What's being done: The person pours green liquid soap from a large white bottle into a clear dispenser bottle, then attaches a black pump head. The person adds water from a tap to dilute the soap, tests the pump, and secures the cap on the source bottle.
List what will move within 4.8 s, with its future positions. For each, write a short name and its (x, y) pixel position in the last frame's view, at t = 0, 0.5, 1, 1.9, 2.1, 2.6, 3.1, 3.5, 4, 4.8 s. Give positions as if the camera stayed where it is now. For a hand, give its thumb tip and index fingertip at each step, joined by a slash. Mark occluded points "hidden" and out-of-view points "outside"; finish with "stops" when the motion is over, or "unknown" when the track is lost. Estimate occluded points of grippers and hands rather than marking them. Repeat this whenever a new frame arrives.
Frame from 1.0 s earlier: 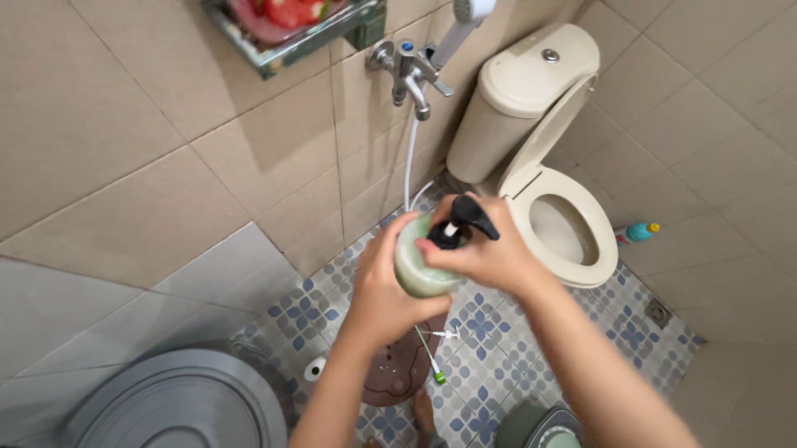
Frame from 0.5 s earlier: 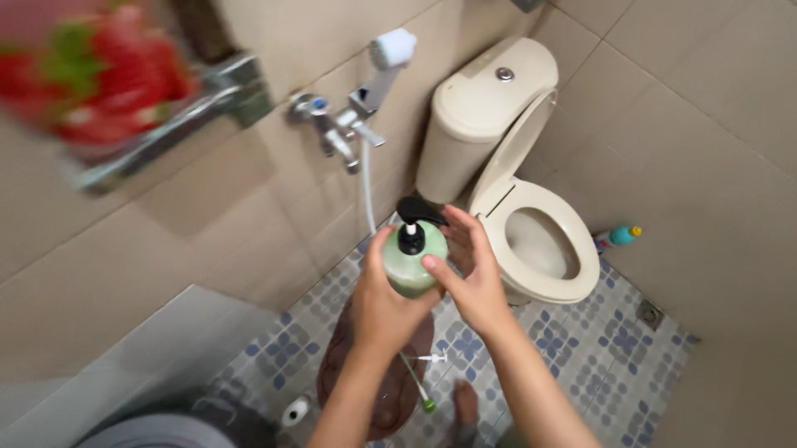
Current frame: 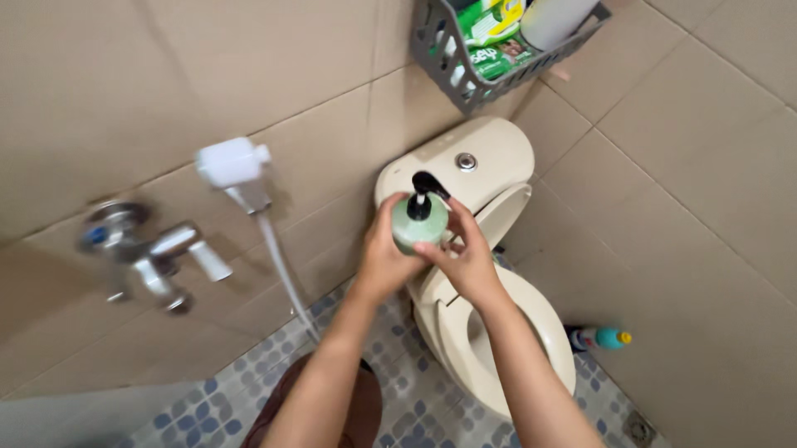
green soap dispenser with black pump: (420, 221) (431, 174) (451, 170) hidden hidden hidden hidden hidden hidden hidden
left hand: (437, 248)/(403, 194) (438, 203)/(412, 138) (401, 306)/(408, 298) (291, 435)/(291, 423) outside outside outside outside outside outside
right hand: (419, 247)/(449, 198) (424, 194)/(449, 153) (454, 301)/(448, 294) (300, 432)/(298, 423) outside/(286, 437) outside outside outside outside outside

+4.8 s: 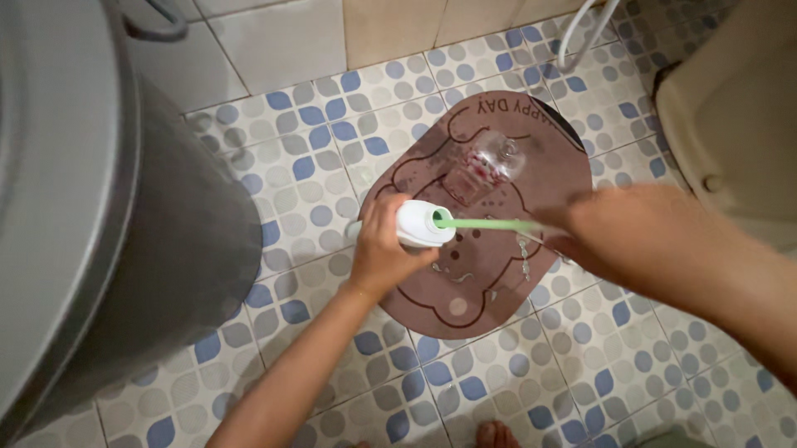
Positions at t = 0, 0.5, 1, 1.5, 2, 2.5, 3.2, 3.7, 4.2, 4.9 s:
large white soap bottle: (415, 227) (417, 226) (406, 217) (421, 227) (405, 197) (412, 226) (418, 248) (424, 221) (402, 189) (341, 76)
green pump head with tube: (523, 227) (467, 203) (403, 177) (429, 180) (424, 166) (417, 191) (442, 211) (443, 189) (417, 148) (312, 16)
left hand: (433, 245)/(406, 196) (447, 243)/(411, 196) (439, 230)/(395, 181) (450, 246)/(417, 171) (446, 219)/(399, 157) (444, 250)/(419, 171) (441, 278)/(440, 193) (454, 254)/(422, 173) (440, 199)/(400, 148) (374, 89)/(323, 55)
right hand: (555, 246)/(545, 223) (444, 203)/(430, 189) (449, 220)/(399, 151) (443, 197)/(418, 149) (402, 179)/(434, 132) (425, 210)/(434, 134) (436, 247)/(408, 117) (414, 215)/(413, 124) (391, 165)/(423, 98) (338, 102)/(363, 59)

